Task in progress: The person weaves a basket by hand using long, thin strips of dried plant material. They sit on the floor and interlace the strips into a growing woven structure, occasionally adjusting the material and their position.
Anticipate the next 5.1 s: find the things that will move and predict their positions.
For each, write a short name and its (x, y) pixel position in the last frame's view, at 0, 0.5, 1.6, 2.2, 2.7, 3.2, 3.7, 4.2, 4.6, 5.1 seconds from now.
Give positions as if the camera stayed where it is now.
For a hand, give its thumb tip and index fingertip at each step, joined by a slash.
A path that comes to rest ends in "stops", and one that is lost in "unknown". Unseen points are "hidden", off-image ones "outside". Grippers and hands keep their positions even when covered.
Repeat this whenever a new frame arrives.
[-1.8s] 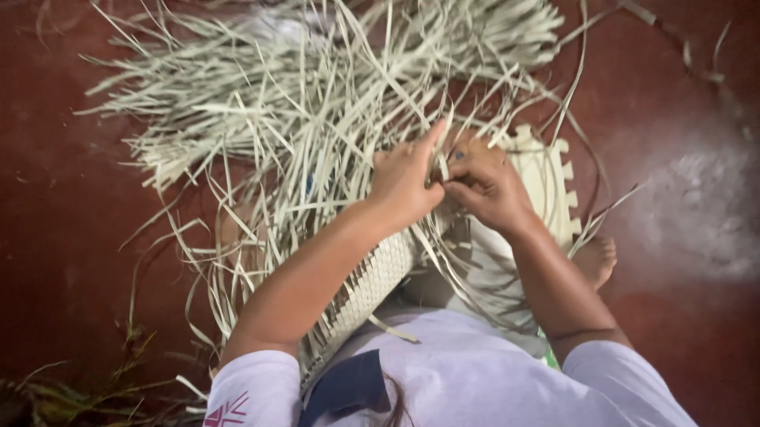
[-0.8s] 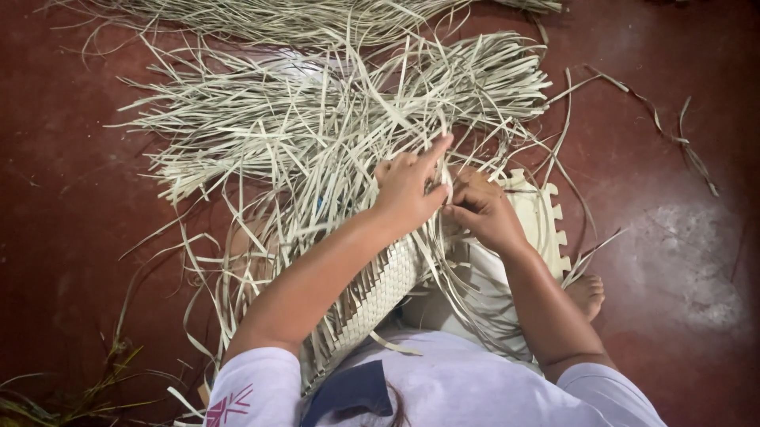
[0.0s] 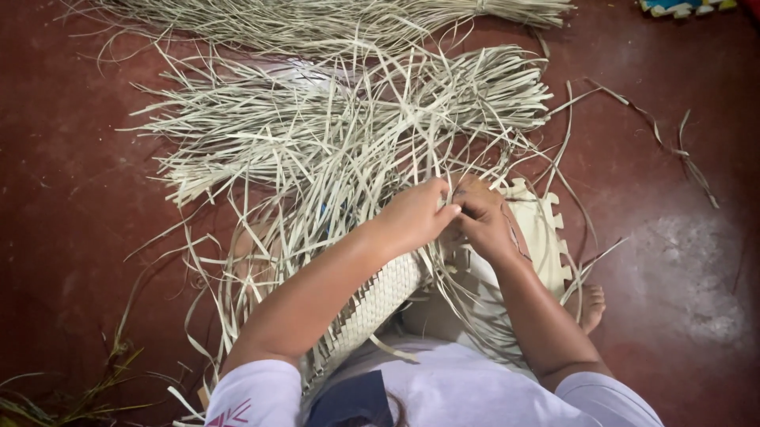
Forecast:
partly woven straw basket: (380, 294) (380, 289) (373, 294) (374, 295) (380, 283) (380, 283) (385, 281) (386, 282) stops
left hand: (463, 217)/(450, 202) (462, 220)/(451, 225) (420, 228)/(424, 223) (439, 218)/(432, 207) (437, 211)/(429, 210) (437, 210)/(435, 209) (435, 208)/(432, 208) (434, 211)/(431, 209) (434, 211)/(434, 209) (451, 193)/(445, 202)
right hand: (442, 219)/(444, 222) (443, 213)/(445, 217) (435, 221)/(434, 218) (432, 222)/(428, 217) (436, 218)/(431, 210) (442, 221)/(438, 212) (439, 221)/(437, 216) (440, 220)/(436, 215) (441, 218)/(435, 214) (444, 212)/(441, 213)

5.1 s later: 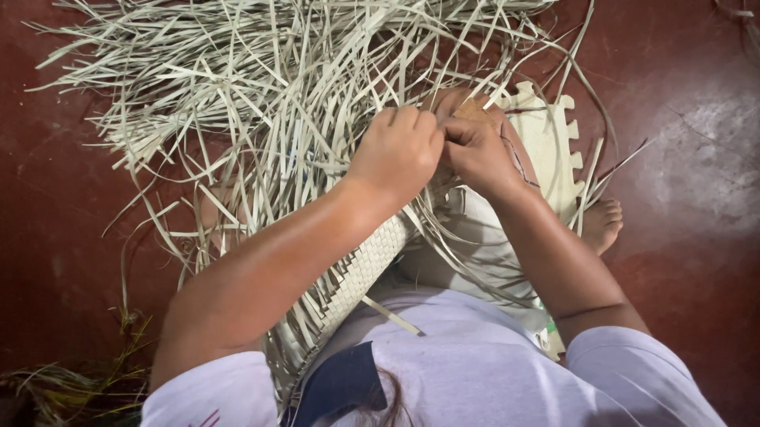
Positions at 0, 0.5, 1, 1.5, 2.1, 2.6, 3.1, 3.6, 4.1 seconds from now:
left hand: (431, 134)/(426, 145) (418, 149)/(409, 156) (411, 150)/(408, 143) (407, 153)/(410, 145) (415, 146)/(400, 162) (417, 155)/(404, 164) (419, 154)/(404, 167) (419, 157)/(417, 157) (405, 151)/(410, 136)
right hand: (428, 153)/(424, 156) (423, 151)/(418, 148) (417, 152)/(414, 150) (416, 156)/(415, 150) (420, 160)/(425, 148) (425, 177)/(433, 169) (427, 178)/(431, 172) (435, 131)/(432, 124) (465, 136)/(460, 129)

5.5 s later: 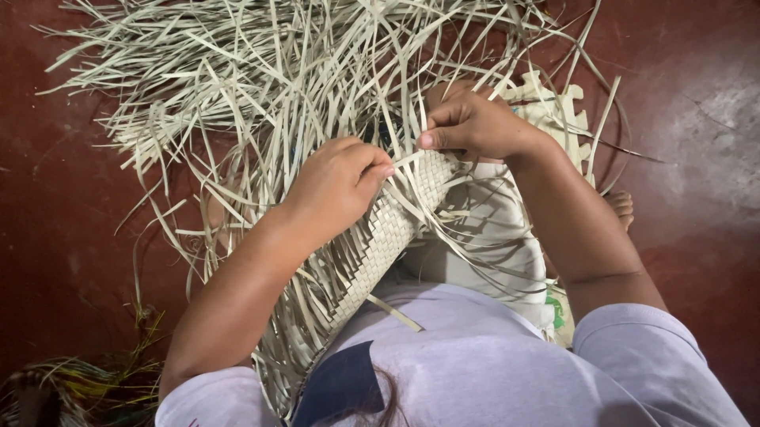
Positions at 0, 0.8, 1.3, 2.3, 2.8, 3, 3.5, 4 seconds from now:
left hand: (387, 171)/(388, 170) (395, 157)/(392, 157) (395, 157)/(393, 160) (399, 158)/(403, 161) (417, 155)/(413, 142) (411, 150)/(406, 157) (402, 151)/(405, 162) (415, 144)/(406, 155)
right hand: (422, 146)/(435, 154) (403, 132)/(410, 138) (402, 198)/(409, 186) (416, 193)/(425, 192) (454, 75)/(447, 99) (434, 98)/(442, 101) (404, 102)/(410, 99) (449, 166)/(451, 143)

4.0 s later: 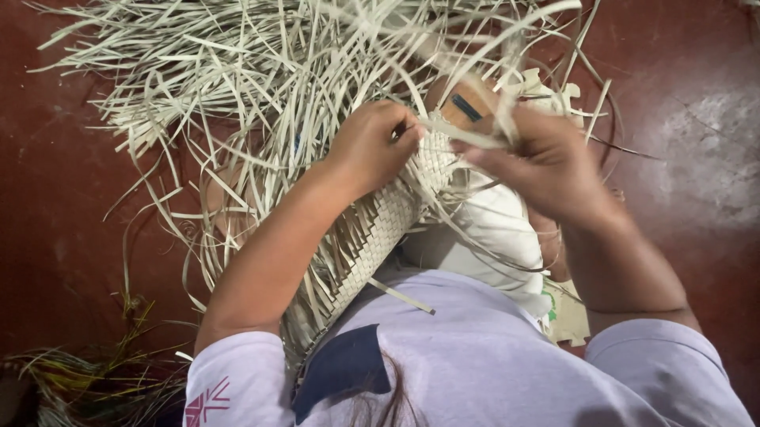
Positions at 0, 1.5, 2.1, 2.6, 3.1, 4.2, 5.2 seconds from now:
left hand: (418, 137)/(409, 147) (419, 137)/(427, 134) (420, 127)/(418, 141) (428, 133)/(431, 140) (424, 130)/(422, 128) (443, 145)/(435, 160) (421, 143)/(393, 162)
right hand: (454, 157)/(456, 135) (434, 126)/(445, 128) (415, 113)/(434, 115) (431, 156)/(422, 150) outside (417, 43)/(413, 7) (430, 151)/(433, 133)

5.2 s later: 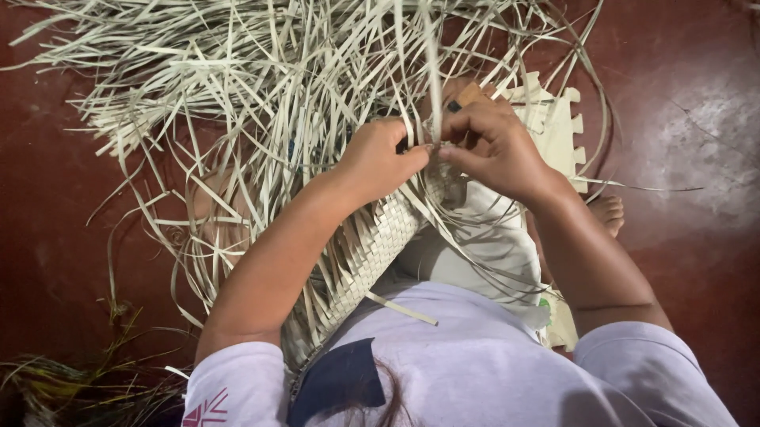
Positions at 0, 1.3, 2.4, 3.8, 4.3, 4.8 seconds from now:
left hand: (424, 150)/(396, 170) (431, 165)/(418, 156) (442, 137)/(425, 136) (229, 148)/(177, 65) (407, 82)/outside (388, 165)/(410, 154)
right hand: (432, 158)/(436, 139) (434, 160)/(439, 158) (430, 145)/(432, 141) (434, 144)/(429, 150) (432, 148)/(433, 150) (500, 124)/(482, 114)

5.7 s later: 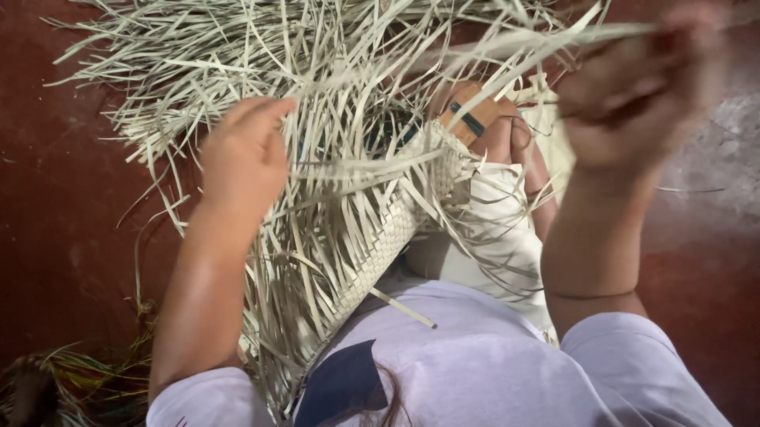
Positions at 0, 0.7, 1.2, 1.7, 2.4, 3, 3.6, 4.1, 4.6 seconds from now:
left hand: (280, 143)/(294, 105) (436, 149)/(444, 142) (426, 136)/(429, 132) (437, 134)/(425, 129) (421, 146)/(423, 140) (428, 138)/(420, 140) (425, 136)/(417, 146) (428, 141)/(424, 145) (418, 136)/(422, 119)
right hand: (686, 32)/(672, 51) (441, 153)/(440, 141) (431, 145)/(426, 142) (438, 138)/(434, 140) (431, 139)/(428, 139) (431, 137)/(436, 138) (441, 159)/(441, 155) (448, 127)/(453, 130) (480, 28)/(517, 30)

